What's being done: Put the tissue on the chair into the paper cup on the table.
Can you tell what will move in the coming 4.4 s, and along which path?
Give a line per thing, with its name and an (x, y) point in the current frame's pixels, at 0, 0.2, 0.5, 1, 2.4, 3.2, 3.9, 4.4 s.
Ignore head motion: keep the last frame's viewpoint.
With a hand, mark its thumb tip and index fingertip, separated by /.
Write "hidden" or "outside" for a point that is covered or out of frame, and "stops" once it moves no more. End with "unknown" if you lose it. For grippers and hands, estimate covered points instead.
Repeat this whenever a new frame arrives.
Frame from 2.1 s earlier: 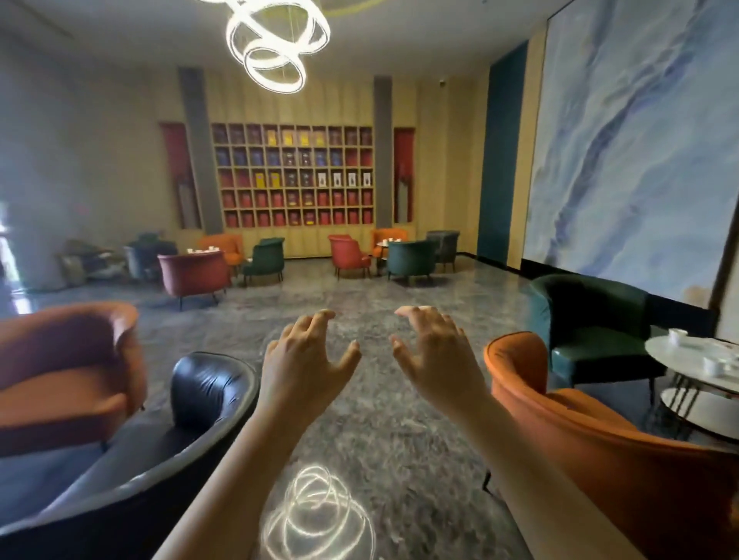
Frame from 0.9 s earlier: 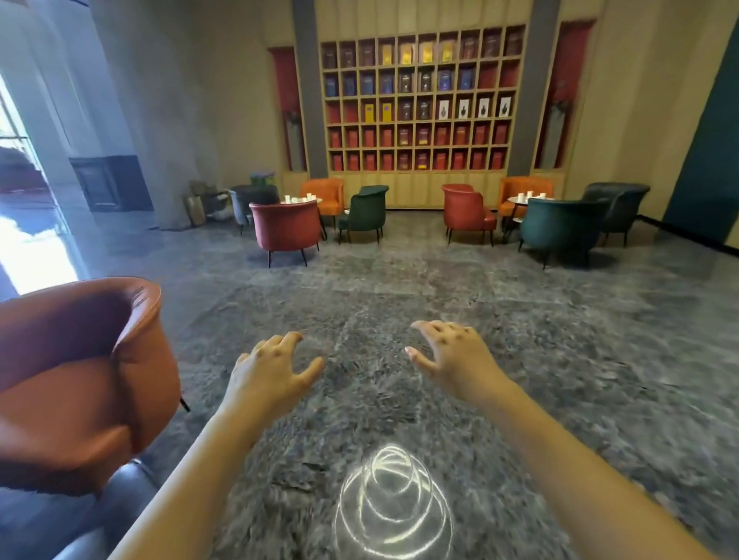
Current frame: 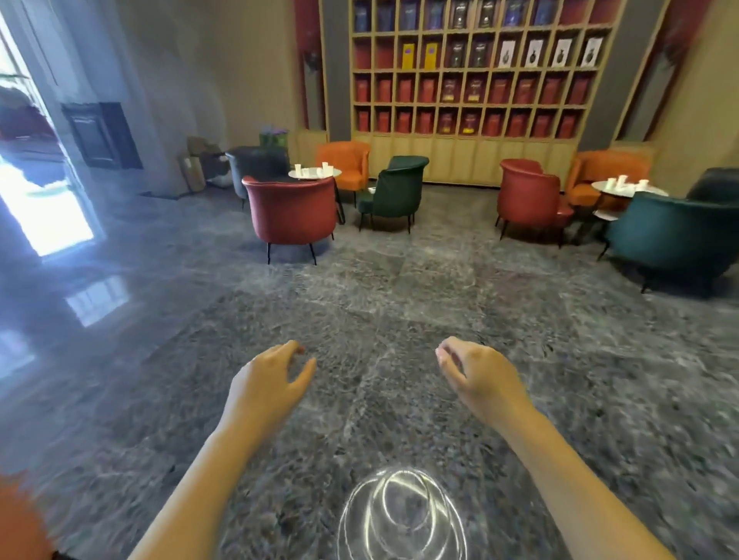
left hand: (312, 356)/(305, 352) (337, 290)/(336, 292) (329, 229)/(329, 230) (320, 196)/(319, 194) (338, 146)/(336, 145) (322, 145)/(319, 144) (299, 145)/(295, 144) (287, 160)/(284, 162)
right hand: (439, 347)/(443, 361) (443, 283)/(447, 301) (397, 226)/(397, 235) (363, 191)/(366, 189) (366, 145)/(368, 145) (338, 141)/(337, 141) (302, 142)/(298, 142) (286, 160)/(282, 162)

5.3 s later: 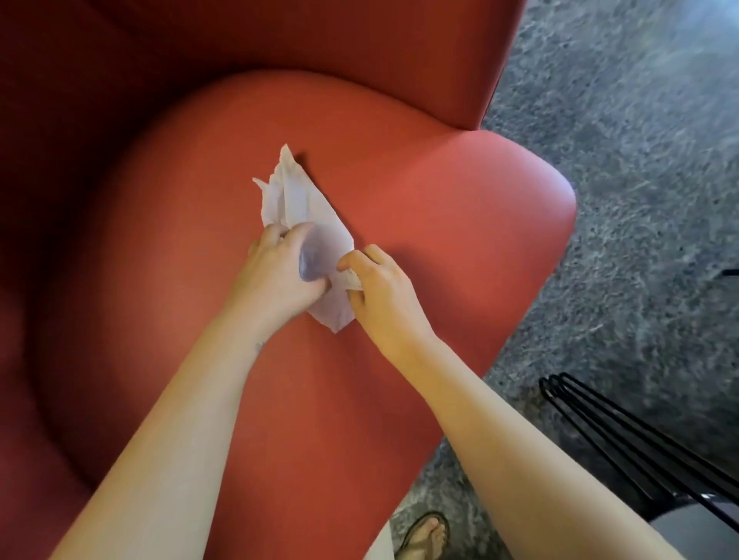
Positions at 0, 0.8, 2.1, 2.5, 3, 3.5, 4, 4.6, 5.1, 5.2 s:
large white tissue: (309, 231) hidden hidden outside hidden hidden hidden hidden hidden hidden

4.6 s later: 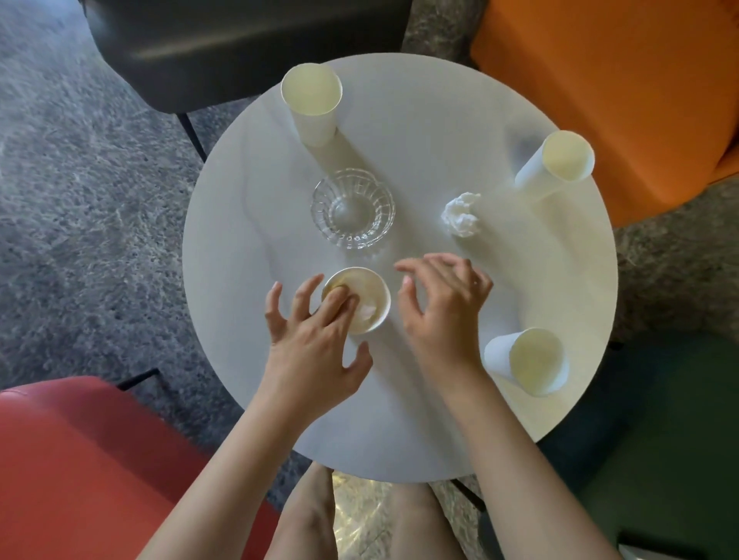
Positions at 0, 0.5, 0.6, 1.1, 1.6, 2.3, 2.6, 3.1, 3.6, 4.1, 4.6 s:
crumpled white tissue: (461, 215) (441, 224) (435, 239) hidden hidden hidden hidden hidden hidden hidden hidden
white paper cup: (358, 300) (360, 301) (358, 302) (366, 298) (397, 322) (548, 358) (527, 354) (554, 209) (580, 126) (527, 131) (442, 157)
white paper cup: (529, 360) (529, 360) (529, 360) (529, 360) (529, 360) (531, 293) (531, 263) (533, 211) (560, 128) hidden hidden
white paper cup: (557, 164) (557, 164) (557, 164) (557, 164) (557, 164) (557, 164) (557, 164) (557, 164) (557, 164) (500, 134) hidden
white paper cup: (313, 100) (313, 100) (313, 100) (313, 100) (313, 100) (313, 100) (313, 100) (313, 100) (314, 108) (421, 151) (421, 161)
left hand: (365, 340)/(348, 309) (367, 328)/(346, 274) (375, 334)/(342, 261) (363, 327)/(355, 280) (404, 351)/(399, 287) (411, 293)/(432, 241) (417, 278)/(436, 227) (366, 186)/(364, 131) (343, 118)/(333, 52) (430, 170)/(438, 97) (433, 168)/(448, 109)
right hand: (409, 274)/(395, 266) (446, 239)/(438, 223) (438, 253)/(428, 240) (353, 310)/(359, 331) (413, 367)/(405, 285) (522, 373)/(565, 312) (507, 368)/(542, 318) (523, 215)/(570, 160) (544, 122)/(596, 85) (494, 125)/(542, 80) (415, 157)/(452, 105)

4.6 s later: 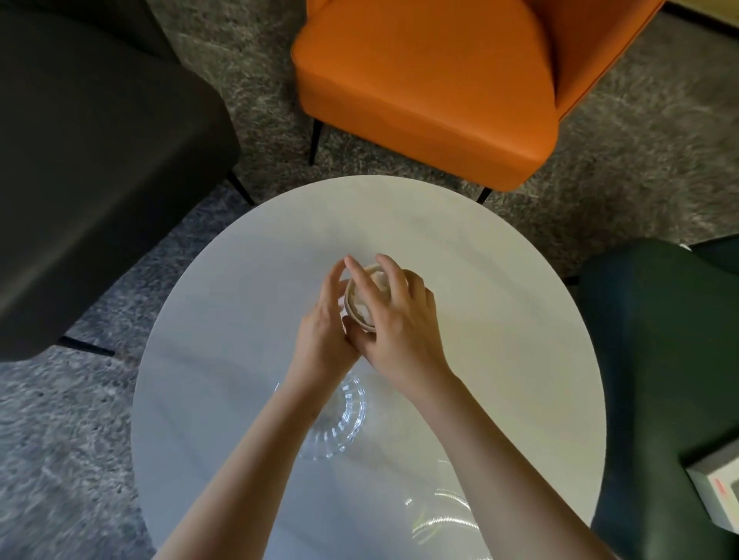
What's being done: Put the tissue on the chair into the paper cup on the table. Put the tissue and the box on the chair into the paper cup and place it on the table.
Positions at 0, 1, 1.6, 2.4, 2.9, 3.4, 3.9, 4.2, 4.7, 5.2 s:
white paper cup: (367, 298) outside outside outside outside outside outside outside outside outside
white paper cup: (350, 312) hidden hidden hidden outside outside outside outside outside outside
white product box: (718, 485) (718, 485) (718, 485) (718, 485) (718, 485) (718, 485) (718, 485) (718, 485) (729, 481) outside
left hand: (367, 319)/(347, 259) outside outside outside outside outside outside outside outside outside
right hand: (346, 323)/(350, 260) (730, 482)/outside outside outside outside outside outside outside (708, 449)/outside outside

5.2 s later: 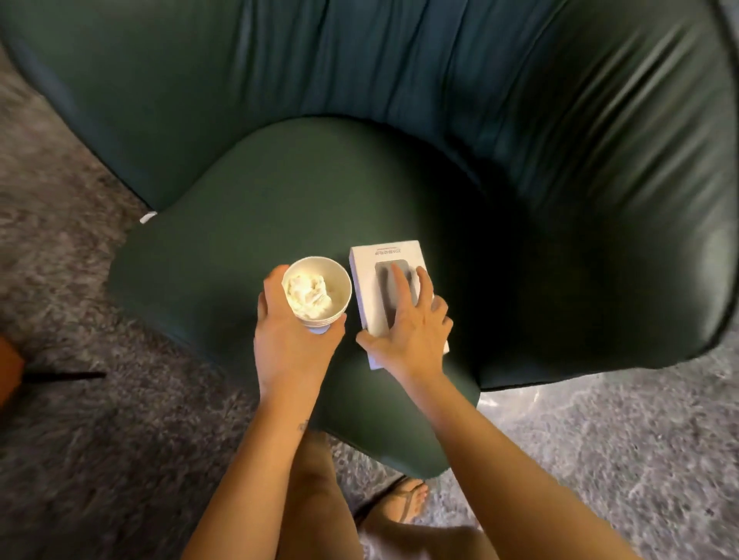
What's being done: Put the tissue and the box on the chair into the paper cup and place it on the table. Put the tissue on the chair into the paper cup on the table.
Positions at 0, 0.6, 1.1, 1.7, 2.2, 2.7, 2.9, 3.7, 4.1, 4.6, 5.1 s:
white paper cup: (316, 292) hidden hidden outside outside outside outside outside outside outside outside
white paper cup: (318, 329) hidden hidden outside outside outside outside hidden hidden hidden hidden
white product box: (396, 299) outside hidden outside outside outside outside outside outside outside outside

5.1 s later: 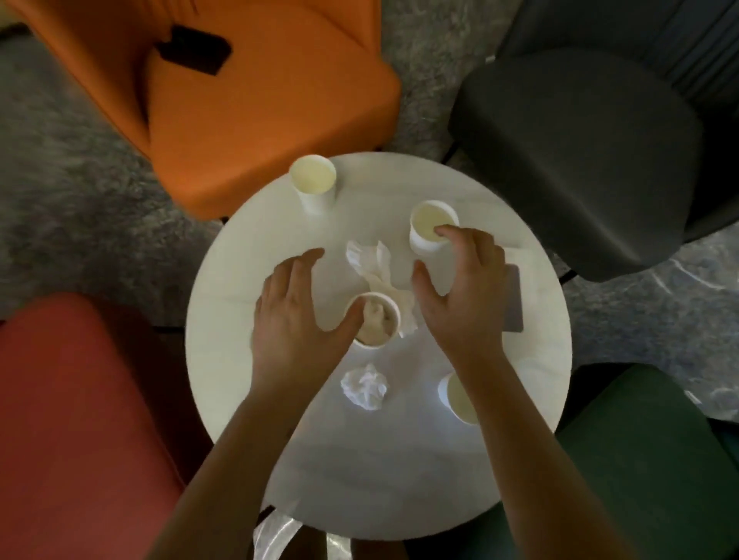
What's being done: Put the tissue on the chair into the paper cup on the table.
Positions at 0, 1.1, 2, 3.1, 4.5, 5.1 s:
crumpled white tissue: outside outside outside (365, 398) hidden hidden
white paper cup: (275, 341) (275, 341) (275, 341) (275, 341) (312, 322) (314, 300)
left hand: (368, 298)/(320, 249) outside outside (341, 417)/(356, 399) (322, 335)/(322, 285) (327, 313)/(320, 270)
right hand: (409, 255)/(441, 231) outside outside (354, 407)/(351, 399) (349, 336)/(361, 308) (347, 321)/(352, 292)

